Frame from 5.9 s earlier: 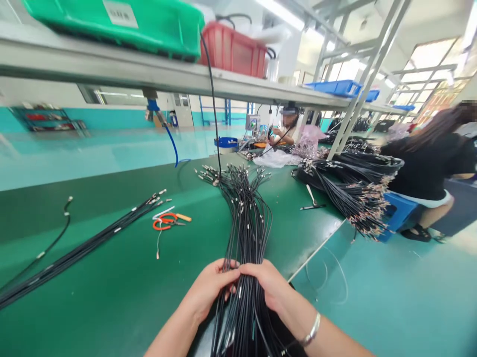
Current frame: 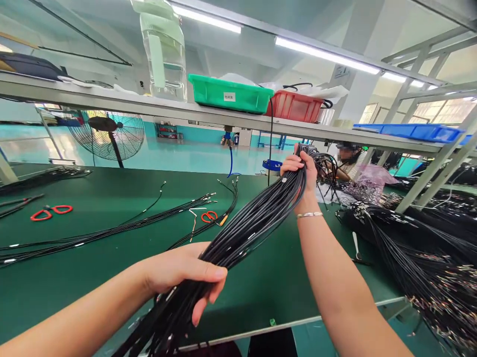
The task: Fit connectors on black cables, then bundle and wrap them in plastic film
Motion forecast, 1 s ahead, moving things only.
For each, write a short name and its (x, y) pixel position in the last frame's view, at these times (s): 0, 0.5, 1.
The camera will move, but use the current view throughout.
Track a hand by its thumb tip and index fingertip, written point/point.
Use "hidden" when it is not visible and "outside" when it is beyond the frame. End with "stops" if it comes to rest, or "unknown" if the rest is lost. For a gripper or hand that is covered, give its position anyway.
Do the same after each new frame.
large bundle of black cables: (231, 241) (218, 301) (198, 350)
left hand: (223, 279)/(212, 302) (189, 344)/outside outside
right hand: (300, 158)/(300, 158) (262, 240)/(262, 242) (219, 315)/(211, 295)

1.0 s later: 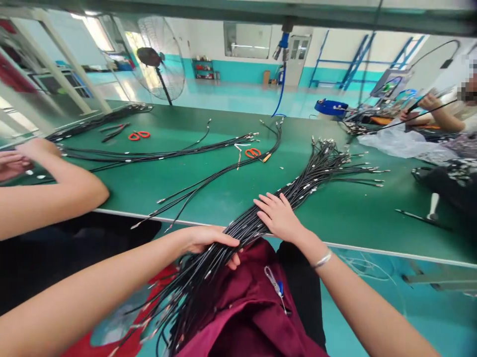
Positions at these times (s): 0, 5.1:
large bundle of black cables: (244, 228) (324, 144)
right hand: (259, 214)/(254, 201) outside/(471, 16)

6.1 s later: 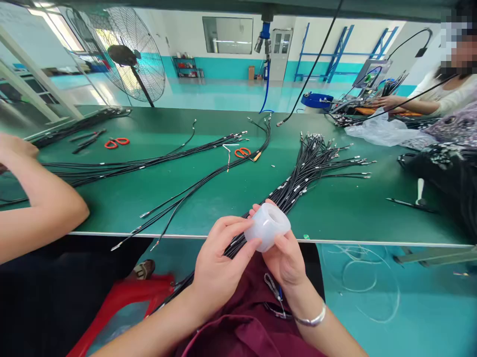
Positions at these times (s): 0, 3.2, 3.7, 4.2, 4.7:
large bundle of black cables: (242, 236) hidden hidden (259, 235) (251, 254)
roll of clear plastic film: (267, 227) (334, 202) (334, 202) (334, 202) (317, 242)

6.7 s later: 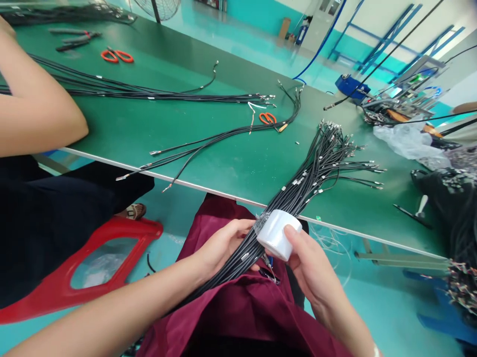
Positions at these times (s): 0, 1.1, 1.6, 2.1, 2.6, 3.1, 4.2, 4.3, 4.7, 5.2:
large bundle of black cables: (252, 246) (257, 240) (265, 236) (279, 235) (281, 235) (280, 231) (283, 224) (283, 223) (276, 232) (277, 235)
roll of clear plastic film: (279, 235) (287, 258) (297, 249) (281, 268) (268, 247) (255, 225) (249, 224) (249, 224) (240, 218) (232, 214)
left hand: (251, 225)/(262, 225) (257, 221)/(248, 231) (252, 218)/(243, 228) (271, 244)/(254, 243) (275, 242)/(261, 240) (267, 238)/(261, 267) (262, 238)/(258, 222) (259, 238)/(258, 222) (244, 227)/(252, 227) (238, 223)/(247, 221)
right hand: (285, 227)/(273, 224) (288, 251)/(282, 240) (296, 237)/(292, 231) (282, 260)/(280, 252) (266, 249)/(259, 230) (265, 231)/(254, 207) (282, 267)/(260, 241) (274, 260)/(257, 243) (275, 260)/(273, 251) (275, 256)/(265, 249)

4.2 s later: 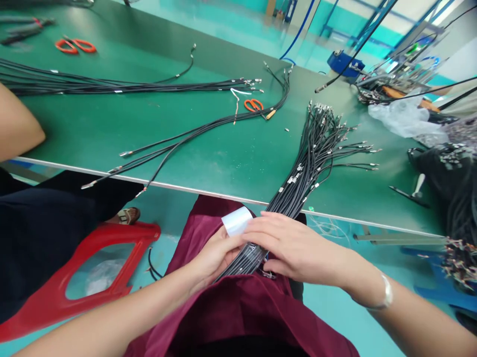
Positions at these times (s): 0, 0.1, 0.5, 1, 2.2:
large bundle of black cables: (272, 220) (272, 219) (266, 229) (267, 232) (285, 229)
roll of clear plastic film: (238, 222) (238, 223) (228, 217) (218, 214) (300, 287)
left hand: (251, 237)/(248, 218) (248, 237)/(248, 219) (232, 226)/(241, 224) (224, 223)/(235, 219) (275, 302)/(282, 252)
right hand: (271, 268)/(246, 242) (264, 259)/(245, 243) (266, 258)/(264, 249) (266, 254)/(255, 247) (309, 296)/(286, 256)

